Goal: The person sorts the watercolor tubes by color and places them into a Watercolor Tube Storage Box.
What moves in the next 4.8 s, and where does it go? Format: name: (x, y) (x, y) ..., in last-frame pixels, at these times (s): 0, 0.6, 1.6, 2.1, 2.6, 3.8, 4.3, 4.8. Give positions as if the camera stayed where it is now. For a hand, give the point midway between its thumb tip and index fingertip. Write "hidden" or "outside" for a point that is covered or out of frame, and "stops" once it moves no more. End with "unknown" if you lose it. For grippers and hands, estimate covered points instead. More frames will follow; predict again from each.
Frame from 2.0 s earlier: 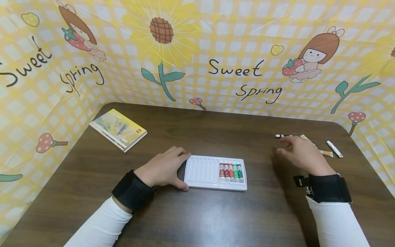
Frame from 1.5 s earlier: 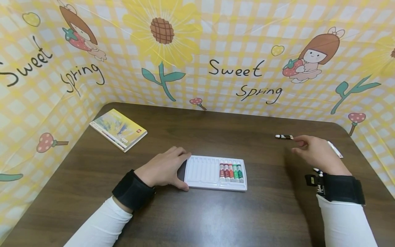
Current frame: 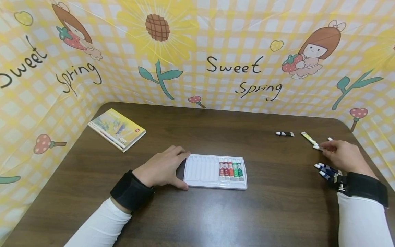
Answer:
ochre paint tube: (321, 149) (318, 153) (308, 152) (302, 153) (302, 151) (297, 150) (287, 150) (272, 149)
right hand: (316, 149) (312, 153) (302, 153) (297, 152) (296, 150) (292, 150) (280, 150) (266, 149)

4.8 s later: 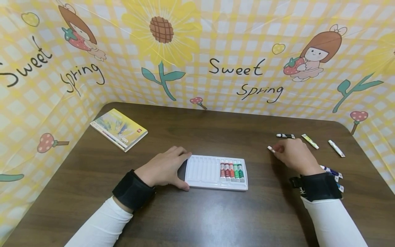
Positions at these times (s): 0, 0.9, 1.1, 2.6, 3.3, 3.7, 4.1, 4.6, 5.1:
ochre paint tube: (273, 150) (246, 155) (241, 156) (217, 170) stops
right hand: (266, 151) (240, 156) (235, 158) (211, 169) stops

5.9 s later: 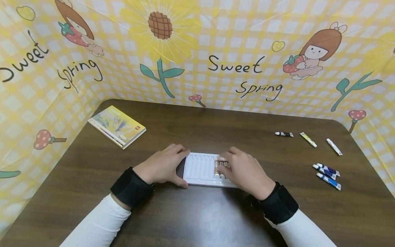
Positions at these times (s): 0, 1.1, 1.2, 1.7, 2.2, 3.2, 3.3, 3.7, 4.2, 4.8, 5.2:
lemon yellow paint tube: (308, 140) (308, 140) (308, 140) (305, 136) (303, 145) (302, 149) (302, 149) (302, 149) (302, 150) stops
right hand: (213, 162) (293, 136) (293, 137) (296, 140) (299, 148) (295, 146) (295, 146) (294, 148) stops

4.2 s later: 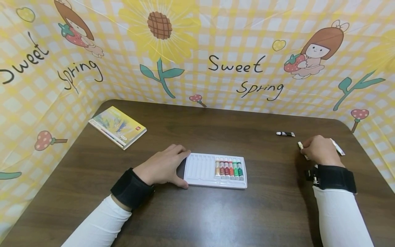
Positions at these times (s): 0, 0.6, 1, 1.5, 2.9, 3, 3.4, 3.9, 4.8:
lemon yellow paint tube: (303, 150) (302, 150) (301, 151) (301, 152) (235, 158) (230, 159) (221, 163) (215, 165) (211, 170)
right hand: (296, 150) (295, 151) (294, 151) (294, 151) (228, 158) (224, 159) (216, 165) (209, 165) (206, 168)

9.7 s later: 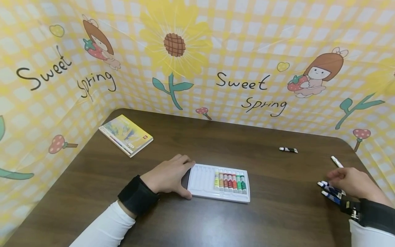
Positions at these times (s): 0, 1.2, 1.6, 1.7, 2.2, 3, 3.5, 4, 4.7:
dark purple paint tube: (331, 187) (333, 182) (335, 181) (335, 181) (334, 181) (311, 165) (253, 159) (225, 168) (218, 173)
right hand: (321, 179) (326, 181) (329, 179) unknown

